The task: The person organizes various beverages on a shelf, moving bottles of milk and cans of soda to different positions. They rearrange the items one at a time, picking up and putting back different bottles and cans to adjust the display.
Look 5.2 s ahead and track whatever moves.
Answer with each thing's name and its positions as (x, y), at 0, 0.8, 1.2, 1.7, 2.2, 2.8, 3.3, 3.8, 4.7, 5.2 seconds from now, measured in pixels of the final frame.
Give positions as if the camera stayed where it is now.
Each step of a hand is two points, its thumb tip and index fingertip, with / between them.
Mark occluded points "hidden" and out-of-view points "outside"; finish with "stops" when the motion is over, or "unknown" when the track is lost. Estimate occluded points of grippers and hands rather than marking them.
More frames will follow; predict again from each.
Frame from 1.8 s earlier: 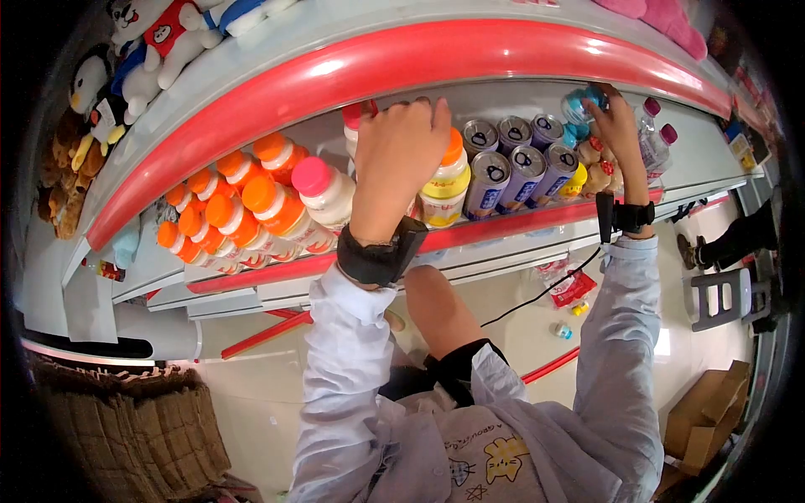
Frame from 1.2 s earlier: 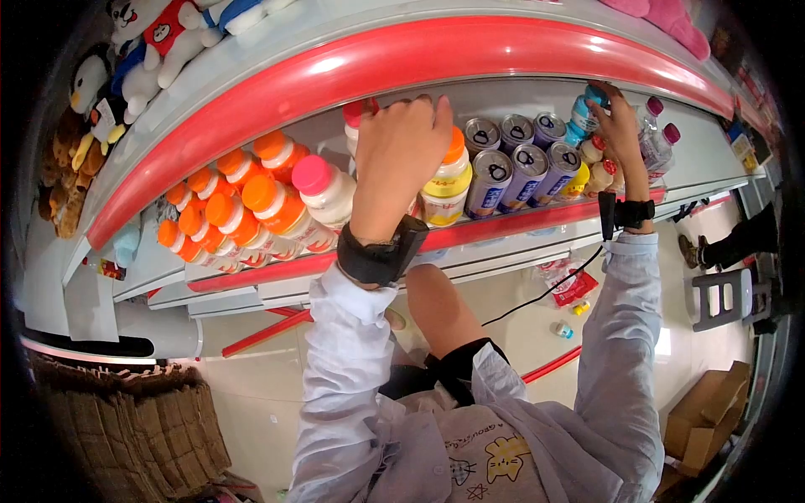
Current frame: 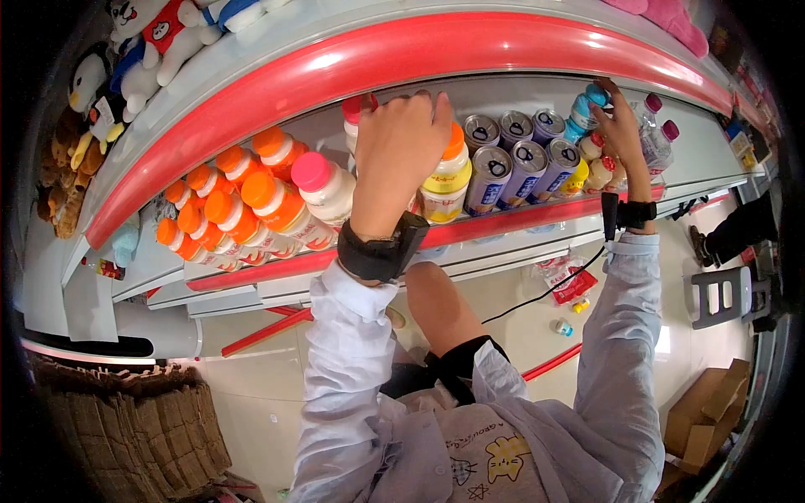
small yellow duck bottle: (575, 177) (575, 177) (580, 169) (636, 132) (623, 138) stops
blue and silver can: (555, 169) (555, 169) (555, 169) (555, 169) (555, 169) (553, 169) (565, 170) (583, 169) (579, 175) (579, 175)
blue and silver can: (546, 127) (546, 127) (546, 127) (546, 127) (546, 127) (546, 127) (546, 127) (546, 127) (554, 134) (568, 137)
right hand: (595, 105)/(599, 75) (591, 156)/(593, 141) (577, 177)/(583, 151) (639, 123)/(650, 114) (628, 129)/(640, 121) (571, 153)/(577, 130) (575, 157)/(588, 139) (591, 159)/(602, 138) (558, 129)/(567, 110) (580, 130)/(582, 106)

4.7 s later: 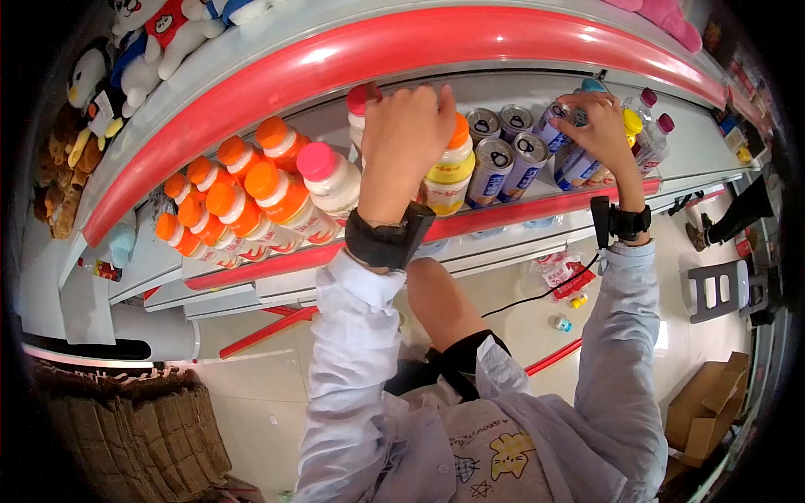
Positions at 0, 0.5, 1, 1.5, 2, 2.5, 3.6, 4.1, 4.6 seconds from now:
blue and silver can: (523, 165) (523, 165) (523, 165) (523, 165) (524, 166) (559, 160) (554, 176) stops
blue and silver can: (514, 121) (514, 121) (514, 121) (514, 121) (514, 121) (514, 121) (525, 131) (542, 136) (546, 130)
right hand: (557, 122)/(566, 103) (578, 123)/(580, 100) (577, 123)/(579, 101) (578, 120)/(580, 97) (532, 163)/(542, 139) (579, 156)/(588, 131) (532, 119)/(532, 95) (552, 118)/(554, 98) (505, 148)/(508, 123)

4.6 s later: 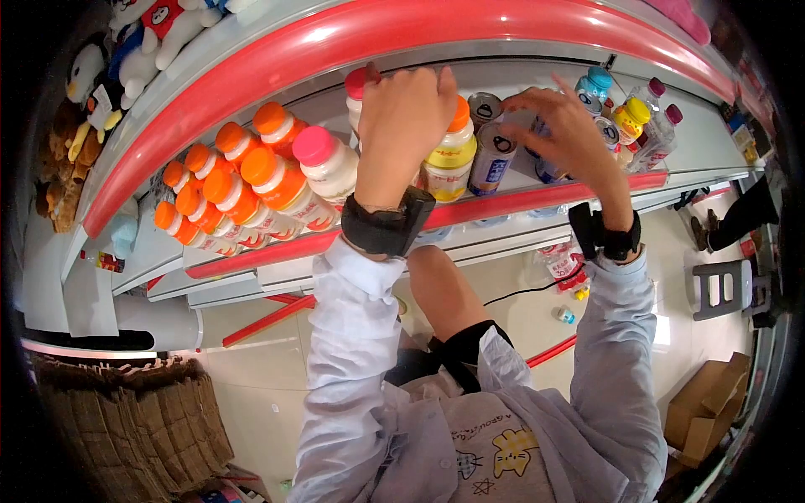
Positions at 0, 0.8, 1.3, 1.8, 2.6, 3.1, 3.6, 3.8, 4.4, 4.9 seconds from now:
small yellow duck bottle: (630, 119) (630, 119) (630, 119) (630, 119) (630, 119) (627, 113) (630, 102) (604, 95) stops
blue and silver can: (492, 157) (534, 155) stops
blue and silver can: (484, 109) (484, 109) (484, 109) (511, 124) (521, 120) stops
right hand: (508, 133)/(511, 107) (548, 138)/(552, 115) (489, 118)/(490, 85) (523, 109)/(523, 85) (590, 78)/(593, 59) (618, 101)/(630, 85) (629, 91)/(641, 72) (599, 86)/(610, 65) (561, 96)/(571, 67) (462, 134)/(480, 94)

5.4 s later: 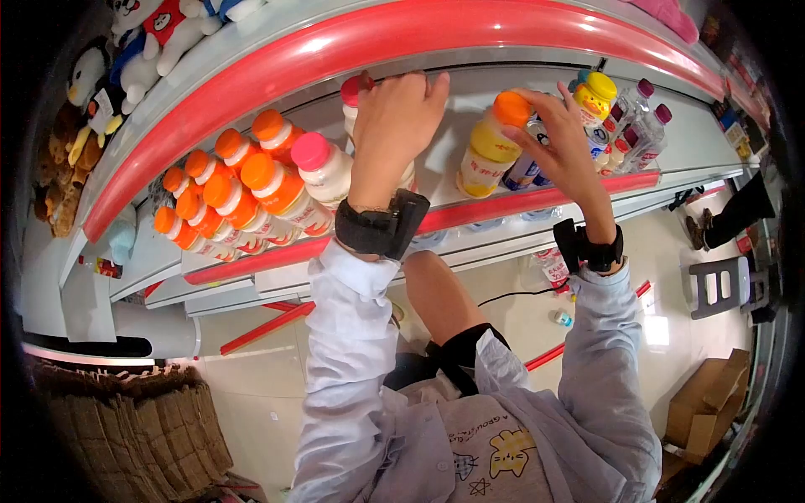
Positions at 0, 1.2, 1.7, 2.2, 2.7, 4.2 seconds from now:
white milk bottle with pink cap: (405, 176) (405, 176) (405, 176) (390, 169) (446, 154) (445, 154)
white milk bottle with pink cap: (351, 108) (351, 108) (351, 108) (351, 108) (375, 130) (429, 93)
left hand: (449, 80)/(421, 96) (448, 84)/(424, 99) (427, 66)/(424, 66) (354, 92)/(346, 79) (357, 90)/(352, 79) (449, 81)/(410, 94)
right hand: (509, 133)/(516, 94) (491, 142)/(495, 86) (429, 165)/(434, 126) (382, 156)/(383, 113) (455, 137)/(450, 95) (490, 100)/(487, 92)

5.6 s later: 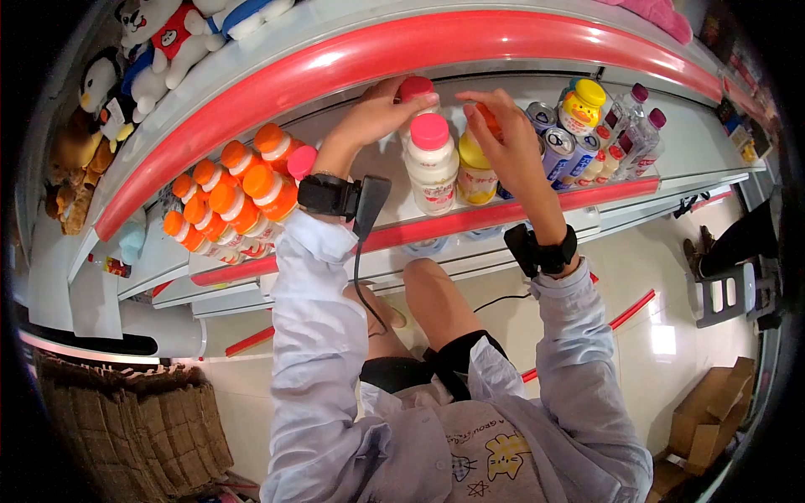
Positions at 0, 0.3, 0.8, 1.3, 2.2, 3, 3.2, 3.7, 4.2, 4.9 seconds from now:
white milk bottle with pink cap: (304, 165) (304, 165) (336, 194) (375, 185) (380, 176) stops
orange and white bottle with orange cap: (273, 194) (273, 194) (273, 194) (273, 194) (298, 213) (339, 195) (340, 197) (333, 189) stops
orange and white bottle with orange cap: (278, 148) (278, 148) (278, 148) (278, 148) (278, 148) (278, 148) (278, 148) (286, 153) (323, 136) (325, 136)
left hand: (436, 99)/(422, 80) (433, 97)/(421, 80) (340, 131)/(314, 123) (373, 129)/(354, 142) (308, 132)/(284, 148) (327, 144)/(309, 155) (329, 145)/(306, 158) (292, 134)/(274, 125) (326, 122)/(310, 110) (335, 121)/(312, 108)
right hand: (470, 113)/(467, 101) (470, 112)/(465, 100) (471, 112)/(467, 100) (470, 111)/(467, 99) (447, 107)/(451, 93) (449, 106)/(450, 91) (449, 107)/(449, 93) (451, 106)/(451, 94) stops

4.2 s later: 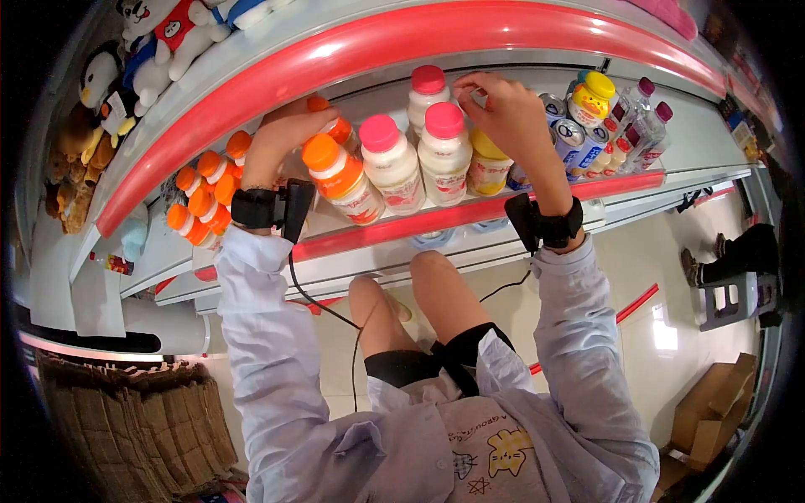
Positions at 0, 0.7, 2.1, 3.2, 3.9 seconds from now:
orange and white bottle with orange cap: (242, 206) (242, 206) (298, 203) (297, 194) (297, 194)
orange and white bottle with orange cap: (243, 154) (243, 154) (243, 154) (284, 141) (286, 141)
left hand: (335, 111)/(318, 99) (345, 110)/(320, 98) (281, 142)/(266, 140) (291, 126)/(276, 109) (292, 123)/(274, 114)

